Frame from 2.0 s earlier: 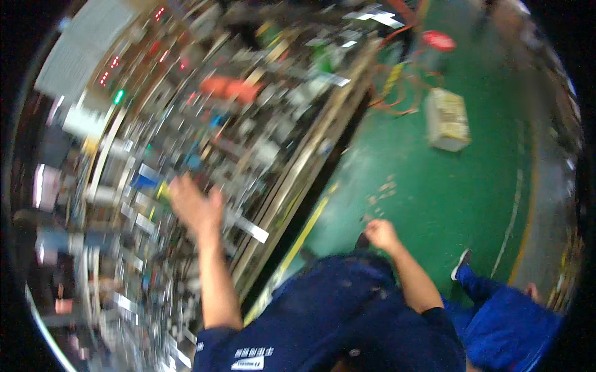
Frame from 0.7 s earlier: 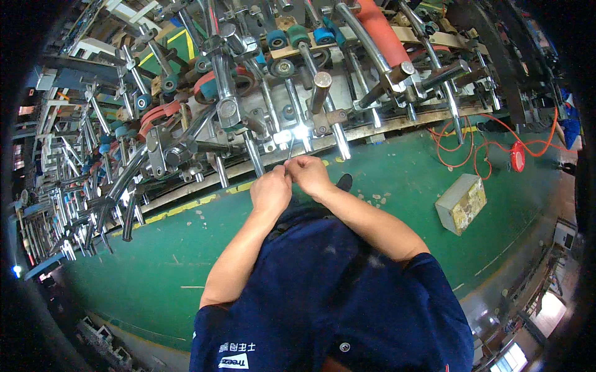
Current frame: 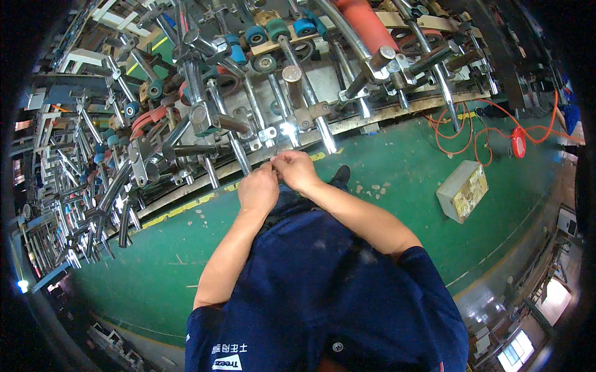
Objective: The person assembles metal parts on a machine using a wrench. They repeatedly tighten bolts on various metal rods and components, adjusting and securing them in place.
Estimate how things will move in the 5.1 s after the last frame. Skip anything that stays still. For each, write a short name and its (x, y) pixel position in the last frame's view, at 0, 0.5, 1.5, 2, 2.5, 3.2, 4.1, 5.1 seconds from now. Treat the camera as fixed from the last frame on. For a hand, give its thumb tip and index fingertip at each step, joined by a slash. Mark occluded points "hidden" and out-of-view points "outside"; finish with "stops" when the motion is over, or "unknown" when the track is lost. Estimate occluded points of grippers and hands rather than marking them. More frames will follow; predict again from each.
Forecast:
metal hex key wrench: (276, 153) (287, 152) (300, 149) (308, 152) (309, 144) (310, 134) (310, 136) (307, 142)
left hand: (273, 172)/(270, 173) (277, 175)/(272, 168) (302, 150)/(291, 146) (307, 133)/(309, 131) (307, 135)/(306, 140) (299, 151)/(283, 120) (293, 137)/(284, 116) (293, 143)/(285, 115)
right hand: (272, 159)/(273, 166) (288, 158)/(284, 164) (308, 161)/(319, 134) (310, 160)/(311, 142) (329, 135)/(328, 132) (313, 148)/(314, 148) (299, 136)/(292, 148) (318, 153)/(319, 149)

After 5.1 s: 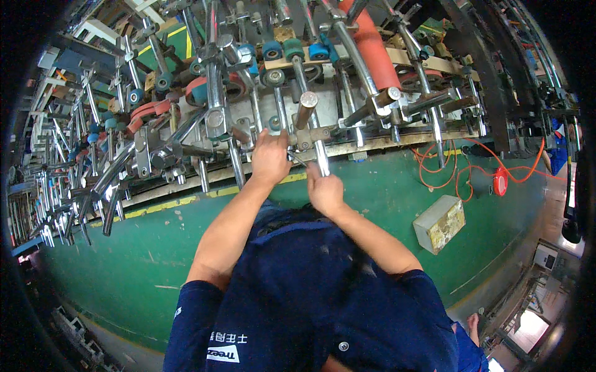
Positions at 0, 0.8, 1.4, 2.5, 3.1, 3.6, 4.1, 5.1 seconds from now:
metal hex key wrench: (300, 161) (289, 164) (283, 173) hidden (290, 165) hidden hidden (306, 171)
left hand: (287, 160)/(284, 132) (283, 163)/(281, 134) (278, 161)/(277, 152) (119, 199)/(107, 166) (120, 182)/(125, 186) (118, 181)/(124, 187) (117, 184)/(124, 189) (117, 194)/(127, 198)
right hand: (308, 173)/(310, 169) (287, 169)/(279, 187) (282, 168)/(278, 187) (286, 164)/(292, 167) (285, 167)/(291, 175) (281, 169)/(287, 175) (282, 172)/(288, 176) (298, 172)/(302, 182)

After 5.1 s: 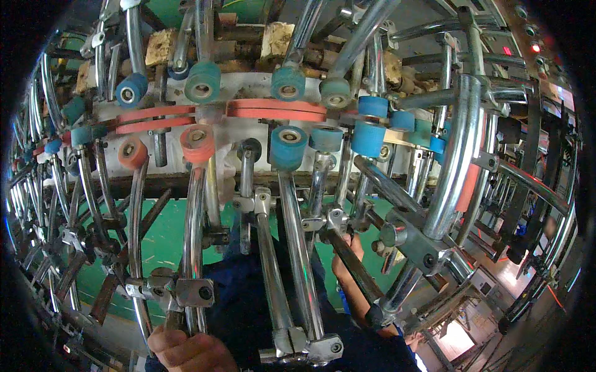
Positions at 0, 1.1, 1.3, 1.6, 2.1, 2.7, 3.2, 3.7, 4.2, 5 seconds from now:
metal hex key wrench: (351, 233) (331, 218) (327, 230) (324, 234) (328, 250) (331, 234) (338, 225) (346, 233) (353, 238) (352, 243)
left hand: outside/(215, 356) (141, 333)/(147, 311) (135, 301)/(131, 312) (88, 286)/(66, 295) (48, 285)/(40, 288) (96, 290)/(80, 286) (168, 348)/(133, 334) (430, 231)/(443, 123) (380, 142)/(403, 100) (379, 114)/(388, 94)
right hand: (345, 236)/(341, 239) (329, 224)/(324, 225) (324, 235)/(320, 231) (322, 246)/(316, 242) (331, 254)/(324, 248) (328, 243)/(326, 235) (333, 237)/(330, 230) (350, 239)/(348, 235) (355, 246)/(354, 245) (353, 247)/(352, 246)

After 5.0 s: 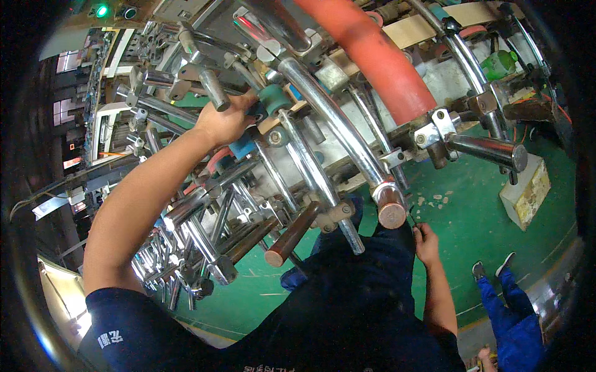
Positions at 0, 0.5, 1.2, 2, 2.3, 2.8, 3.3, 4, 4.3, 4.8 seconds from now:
metal hex key wrench: (414, 224) (414, 220) (318, 183) (292, 99) (294, 99) (291, 103) (285, 129) (271, 197) (249, 212) (251, 228)
left hand: (252, 120)/(254, 98) (208, 155)/(212, 123) (188, 286)/(168, 278) (190, 325)/(182, 309) (185, 317)/(179, 303) (184, 311)/(181, 300) (183, 303)/(183, 294) (188, 294)/(188, 297) (177, 295)/(182, 296) (177, 282)/(164, 273)
right hand: (417, 229)/(418, 228) (416, 225)/(419, 226) (311, 182)/(303, 177) (292, 104)/(279, 84) (295, 101)/(280, 86) (291, 106)/(277, 83) (283, 109)/(273, 93) (251, 212)/(265, 197) (253, 212)/(270, 223) (253, 224)/(269, 234)

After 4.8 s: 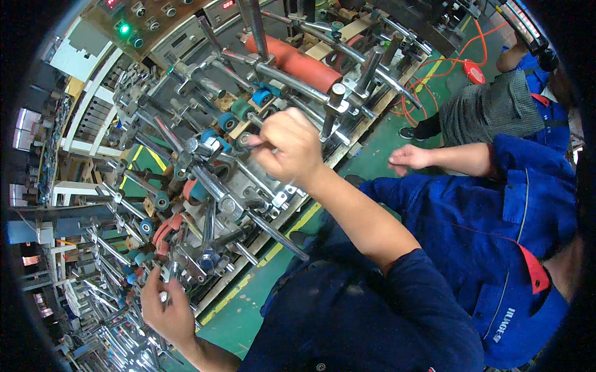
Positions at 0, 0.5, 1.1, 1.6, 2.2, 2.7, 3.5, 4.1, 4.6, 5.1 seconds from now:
metal hex key wrench: (258, 144) (363, 132) (287, 115) (276, 108) (277, 107) (280, 105) (286, 101) hidden hidden hidden
left hand: (172, 286)/(155, 273) (180, 281)/(157, 265) (164, 289)/(152, 283) (164, 294)/(153, 290) (167, 288)/(152, 285) (171, 281)/(153, 280) (169, 280)/(151, 277) (166, 284)/(150, 281) (163, 281)/(149, 281) (160, 279)/(147, 280)
right hand: (260, 140)/(273, 144) (355, 120)/(344, 121) (283, 116)/(288, 94) (275, 109)/(280, 88) (271, 109)/(277, 89) (280, 105)/(282, 86) (280, 103)/(287, 88) (278, 109)/(286, 95) (275, 107)/(286, 96) (286, 110)/(286, 101)

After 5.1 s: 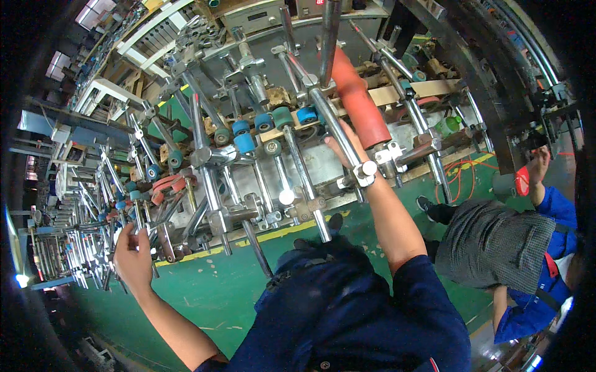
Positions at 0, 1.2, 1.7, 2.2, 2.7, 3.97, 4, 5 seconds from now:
metal hex key wrench: hidden (350, 9) outside hidden hidden hidden hidden hidden
left hand: (141, 232)/(131, 226) (143, 232)/(132, 229) (142, 237)/(134, 240) stops
right hand: (327, 136)/(333, 125) (357, 10)/(358, 8) outside outside outside outside outside outside

